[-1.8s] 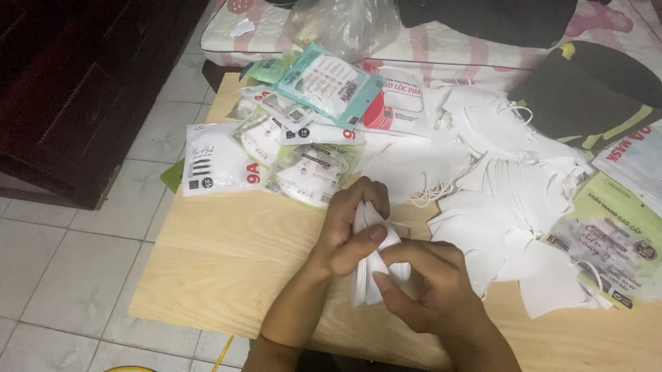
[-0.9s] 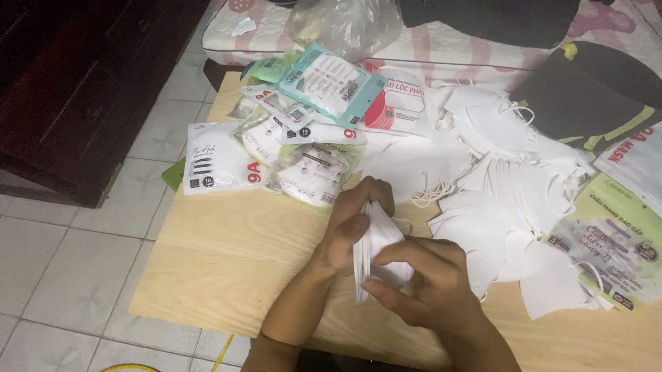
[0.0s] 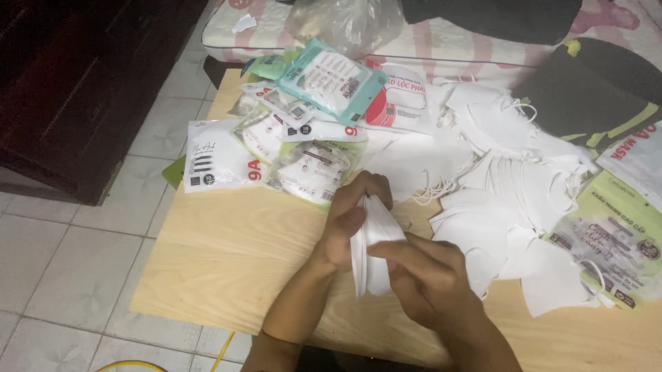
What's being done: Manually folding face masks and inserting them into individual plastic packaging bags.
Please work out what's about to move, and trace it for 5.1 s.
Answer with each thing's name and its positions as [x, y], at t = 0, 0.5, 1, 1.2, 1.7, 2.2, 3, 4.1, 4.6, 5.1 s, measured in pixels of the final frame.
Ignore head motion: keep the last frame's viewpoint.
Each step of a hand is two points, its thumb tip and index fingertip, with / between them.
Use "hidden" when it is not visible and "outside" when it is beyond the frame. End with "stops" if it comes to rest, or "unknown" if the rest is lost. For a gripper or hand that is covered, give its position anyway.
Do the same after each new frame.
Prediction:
stack of white face masks: [374, 243] [378, 244] [377, 242] [380, 241] [381, 246] [380, 243] [408, 225] [371, 225] [368, 251] [370, 255]
left hand: [363, 217]/[382, 211] [370, 221]/[388, 214] [368, 219]/[387, 212] [371, 214]/[393, 209] [373, 217]/[397, 210] [371, 218]/[391, 211] [403, 228]/[396, 181] [350, 189]/[352, 178] [367, 231]/[369, 207] [369, 239]/[374, 214]
right hand: [390, 261]/[372, 253] [378, 264]/[381, 253] [387, 264]/[375, 245] [385, 264]/[378, 246] [382, 261]/[385, 250] [391, 267]/[375, 257] [431, 237]/[455, 181] [358, 261]/[376, 241] [389, 276]/[378, 245] [406, 259]/[401, 255]

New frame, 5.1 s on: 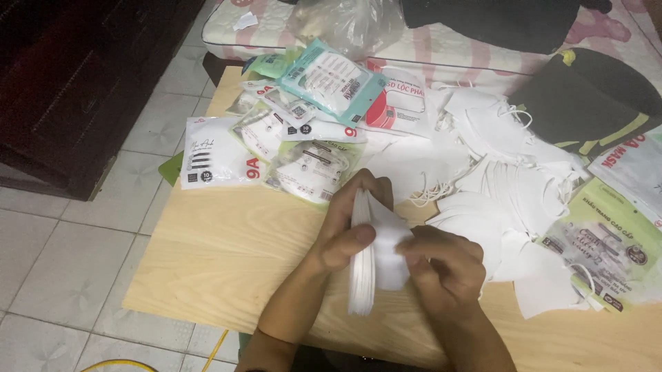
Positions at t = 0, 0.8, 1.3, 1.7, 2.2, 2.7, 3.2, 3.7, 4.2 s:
stack of white face masks: [372, 251] [383, 257] [380, 258] [383, 258] [386, 258] [386, 259] [387, 259] [383, 253] [383, 247]
left hand: [373, 235]/[377, 211] [385, 251]/[390, 217] [381, 251]/[390, 218] [392, 255]/[394, 218] [385, 252]/[390, 219] [391, 253]/[393, 218] [391, 255]/[394, 220] [392, 247]/[386, 210] [376, 240]/[365, 203]
right hand: [407, 257]/[402, 252] [403, 267]/[409, 250] [397, 267]/[389, 266] [387, 289]/[391, 267] [400, 266]/[415, 248] [391, 290]/[391, 258] [398, 275]/[396, 260] [427, 281]/[436, 257] [432, 277]/[437, 247]

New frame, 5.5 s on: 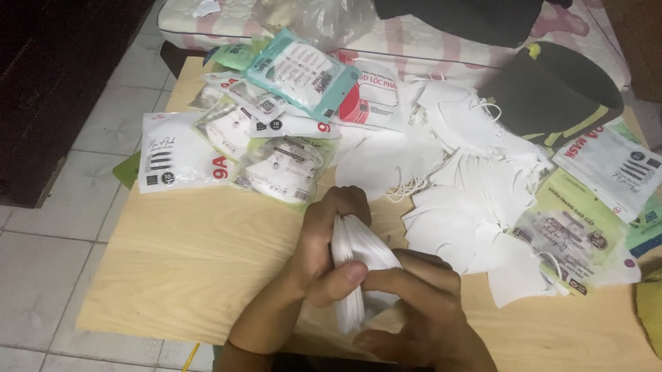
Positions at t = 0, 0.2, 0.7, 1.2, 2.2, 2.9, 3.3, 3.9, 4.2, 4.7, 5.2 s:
stack of white face masks: [360, 271] [359, 273] [359, 273] [358, 272] [361, 275] [364, 269] [363, 265] stops
left hand: [360, 269]/[362, 231] [358, 274]/[362, 233] [350, 275]/[360, 233] [350, 274]/[358, 235] [355, 278]/[361, 237] [348, 258]/[373, 230] [345, 251]/[371, 222] [353, 243]/[371, 214] [352, 241]/[372, 213] [349, 241]/[370, 209] [345, 238]/[373, 210]
right hand: [344, 338]/[352, 289] [345, 332]/[352, 291] [371, 306]/[373, 294] [375, 298]/[372, 292] [372, 300]/[392, 290] [351, 316]/[370, 283] [368, 289]/[376, 279] [370, 298]/[361, 271] [364, 288]/[360, 270] [374, 275]/[368, 260] [353, 299]/[363, 266]

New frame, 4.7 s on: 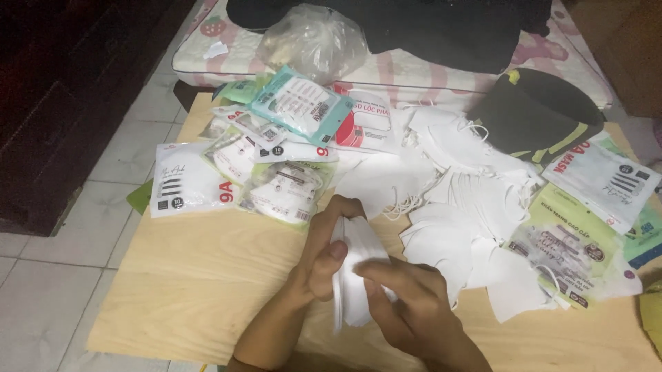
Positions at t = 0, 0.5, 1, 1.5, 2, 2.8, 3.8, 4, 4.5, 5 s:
stack of white face masks: [358, 269] [357, 271] [359, 270] [360, 266] [366, 277] [355, 305] [326, 311] [314, 313] [284, 327] outside
light green plastic mask bag: [565, 244] [565, 244] [565, 244] [565, 244] [565, 244] [565, 244] [580, 253] [576, 248] [420, 194] [350, 247]
left hand: [341, 252]/[363, 223] [338, 249]/[366, 225] [338, 250]/[367, 224] [367, 247]/[360, 210] [350, 285]/[363, 244] [350, 312]/[357, 295] [305, 312]/[304, 290] [292, 315]/[291, 289] [262, 332]/[261, 303] [280, 366]/[284, 347]
right hand: [369, 285]/[361, 271] [349, 309]/[358, 277] [361, 284]/[375, 274] [356, 317]/[352, 273] [395, 280]/[403, 230] [365, 314]/[373, 283] [583, 280]/[621, 296] [589, 281]/[620, 280] [426, 275]/[416, 262] [359, 362]/[354, 289]

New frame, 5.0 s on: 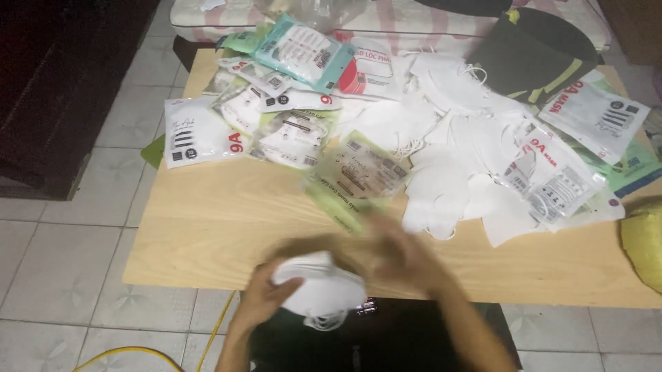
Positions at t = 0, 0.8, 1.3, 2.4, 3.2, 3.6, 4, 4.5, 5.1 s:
stack of white face masks: [319, 289] [393, 273] [396, 249] [385, 230] [365, 227] [367, 222] [365, 218] [367, 217] [331, 194]
light green plastic mask bag: [357, 178] [363, 182] [361, 180] [384, 220] [360, 213] [366, 218] [362, 212] [367, 217] [336, 203]
left hand: [299, 282]/[302, 267] [333, 196]/[338, 190] [359, 217]/[356, 222] [400, 281]/[408, 272] [356, 241]/[344, 217] [360, 249]/[356, 242] [348, 244]/[352, 231] [360, 247]/[355, 239] [351, 239]/[338, 221]
right hand: [368, 274]/[361, 214] [400, 291]/[397, 275] [398, 263]/[401, 251] [401, 262]/[399, 254] [383, 269]/[380, 257] [371, 268]/[369, 273] [365, 276]/[363, 278] [381, 270]/[379, 267] [399, 258]/[389, 251]

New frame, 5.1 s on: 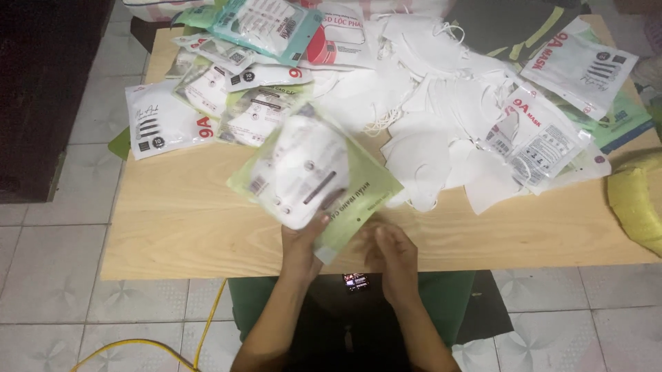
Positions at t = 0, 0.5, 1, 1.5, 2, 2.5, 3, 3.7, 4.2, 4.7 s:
stack of white face masks: [306, 170] [329, 193] [321, 204] [314, 202] [317, 202] [322, 215] [334, 205] [270, 49] [244, 13] [244, 13]
light green plastic mask bag: [313, 180] [343, 199] [333, 210] [327, 210] [330, 209] [335, 225] [347, 215] [283, 54] [255, 16] [255, 16]
left hand: [329, 215]/[316, 198] [356, 246]/[344, 218] [344, 258]/[341, 231] [337, 252]/[332, 232] [334, 259]/[340, 257] [324, 247]/[327, 237] [336, 244]/[342, 232] [290, 78]/[287, 78] [278, 41]/[273, 55] [309, 240]/[310, 237]
right hand: [382, 231]/[372, 225] [367, 225]/[365, 220] [363, 231]/[358, 227] [352, 238]/[349, 247] [347, 250]/[346, 256] [354, 268]/[349, 277] [370, 251]/[362, 248] [376, 248]/[375, 242] [366, 249]/[368, 244] [438, 202]/[438, 204]

